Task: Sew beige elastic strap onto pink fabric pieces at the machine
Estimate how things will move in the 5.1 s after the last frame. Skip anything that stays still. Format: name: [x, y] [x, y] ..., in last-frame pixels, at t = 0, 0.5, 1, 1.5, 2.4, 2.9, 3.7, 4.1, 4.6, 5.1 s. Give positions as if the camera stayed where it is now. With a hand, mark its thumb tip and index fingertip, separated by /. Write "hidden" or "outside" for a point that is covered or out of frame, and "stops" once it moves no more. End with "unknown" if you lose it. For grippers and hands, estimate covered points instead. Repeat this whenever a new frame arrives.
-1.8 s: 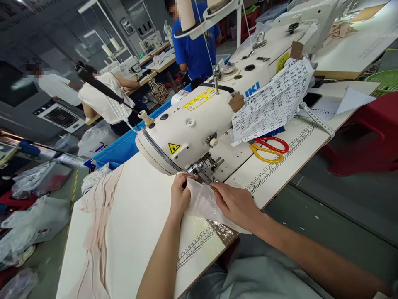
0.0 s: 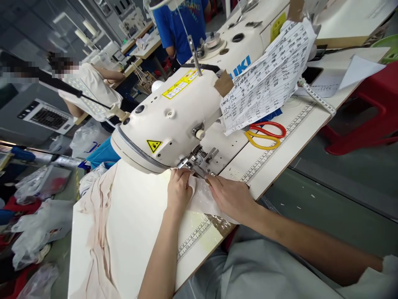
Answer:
wooden-handled awl: [206, 179] [237, 205] [234, 206] [229, 200] [218, 194] [212, 192] [220, 197] [235, 190] [240, 188] [239, 187]
pink fabric piece: [203, 199] [221, 212] [222, 212] [219, 207] [218, 205] [214, 205] [212, 202] [188, 180] [179, 178] [177, 175]
left hand: [194, 181]/[204, 173] [207, 185]/[209, 172] [206, 188]/[210, 173] [208, 186]/[209, 170] [210, 188]/[210, 173] [208, 185]/[206, 171] [212, 186]/[211, 174] [216, 189]/[214, 176] stops
right hand: [223, 184]/[218, 176] [255, 207]/[244, 200] [255, 207]/[243, 202] [248, 200]/[238, 195] [237, 195]/[231, 193] [230, 192]/[226, 188] [236, 198]/[229, 195] [243, 191]/[238, 187] [245, 189]/[242, 186] [245, 189]/[241, 185]

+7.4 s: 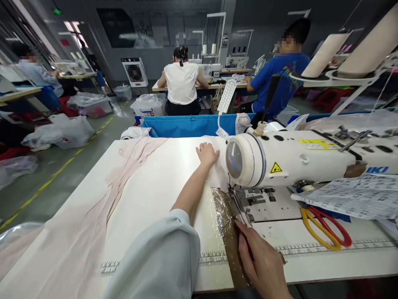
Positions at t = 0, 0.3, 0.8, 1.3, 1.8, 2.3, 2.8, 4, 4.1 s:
wooden-handled awl: [238, 223] [239, 225] [217, 203] [209, 200] [213, 201] [221, 197] stops
pink fabric piece: [215, 164] [209, 168] [192, 176] [192, 175] [193, 174] [197, 172] [201, 175] [198, 176] [197, 175]
left hand: [227, 146]/[224, 145] [217, 148]/[218, 154] [211, 203]/[215, 191] [211, 201]/[214, 193] [210, 200]/[212, 190] [214, 212]/[215, 209] [212, 213]/[213, 209] [206, 208]/[213, 209] [206, 203]/[213, 201]
right hand: [253, 235]/[245, 221] [256, 236]/[249, 218] [224, 206]/[218, 203] [212, 209]/[210, 200] [217, 208]/[214, 199] [223, 207]/[216, 190] [226, 202]/[221, 184] [226, 201]/[221, 188] [225, 201]/[219, 190]

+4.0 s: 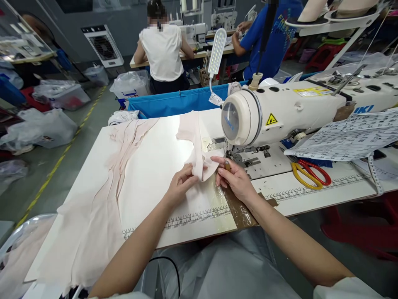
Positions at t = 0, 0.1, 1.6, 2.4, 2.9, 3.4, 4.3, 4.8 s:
wooden-handled awl: [226, 164] [224, 164] [216, 171] [216, 171] [216, 171] [216, 170] [221, 166] [222, 166]
pink fabric piece: [197, 148] [196, 147] [191, 152] [190, 154] [190, 153] [189, 155] [194, 149] [193, 149]
left hand: [209, 174]/[215, 175] [208, 170]/[214, 168] [210, 166]/[206, 154] [202, 160]/[203, 162] [202, 160]/[202, 162] [197, 161]/[199, 161] [213, 171]/[214, 173] [213, 172]/[213, 168]
right hand: [227, 166]/[220, 157] [225, 167]/[219, 159] [219, 170]/[218, 176] [218, 170]/[218, 175] [219, 170]/[217, 175] [220, 171]/[216, 171] [224, 168]/[218, 161] [224, 168]/[218, 162]

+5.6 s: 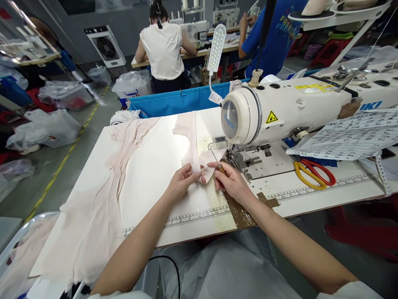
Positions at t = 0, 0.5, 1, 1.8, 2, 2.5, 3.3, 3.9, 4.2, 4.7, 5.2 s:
wooden-handled awl: [220, 166] [197, 158] [206, 166] [206, 170] [205, 170] [204, 169] [205, 166] [200, 169] [200, 172] [199, 173] [197, 177]
pink fabric piece: [193, 148] [193, 144] [194, 149] [195, 150] [195, 150] [193, 149] [193, 146] [198, 121] [207, 136] stops
pink fabric piece: hidden hidden hidden hidden hidden hidden hidden hidden [91, 194] [95, 213] [79, 236]
left hand: [213, 171]/[213, 166] [216, 177]/[214, 175] [202, 161]/[203, 163] [205, 167]/[204, 167] [205, 166]/[205, 168] [203, 166]/[204, 167] [199, 165]/[202, 161] [194, 115]/[188, 106] [154, 146]/[155, 142] [104, 213]/[104, 209] [136, 204]/[138, 199]
right hand: [224, 169]/[218, 165] [215, 163]/[201, 159] [209, 169]/[211, 171] [207, 171]/[209, 173] [207, 171]/[209, 173] [206, 171]/[208, 173] [212, 166]/[208, 165] [211, 170]/[202, 168] [211, 173]/[204, 172] [206, 176]/[204, 174] [195, 182]/[193, 173]

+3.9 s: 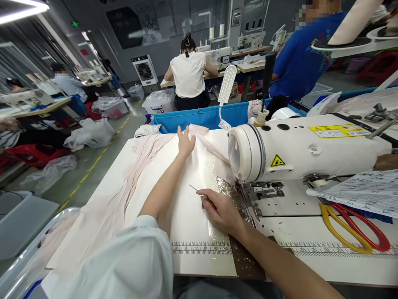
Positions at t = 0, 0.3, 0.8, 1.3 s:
wooden-handled awl: [201, 194] [201, 196] [201, 196] [197, 201]
pink fabric piece: [208, 141] [215, 158] stops
pink fabric piece: hidden [104, 202] [105, 219] [87, 240]
left hand: [206, 134]/[201, 126] [163, 163]/[166, 159] [113, 219]/[113, 215] [138, 217]/[142, 212]
right hand: [212, 197]/[204, 193] [213, 199]/[206, 196] [207, 201]/[206, 197] [193, 207]/[195, 196]

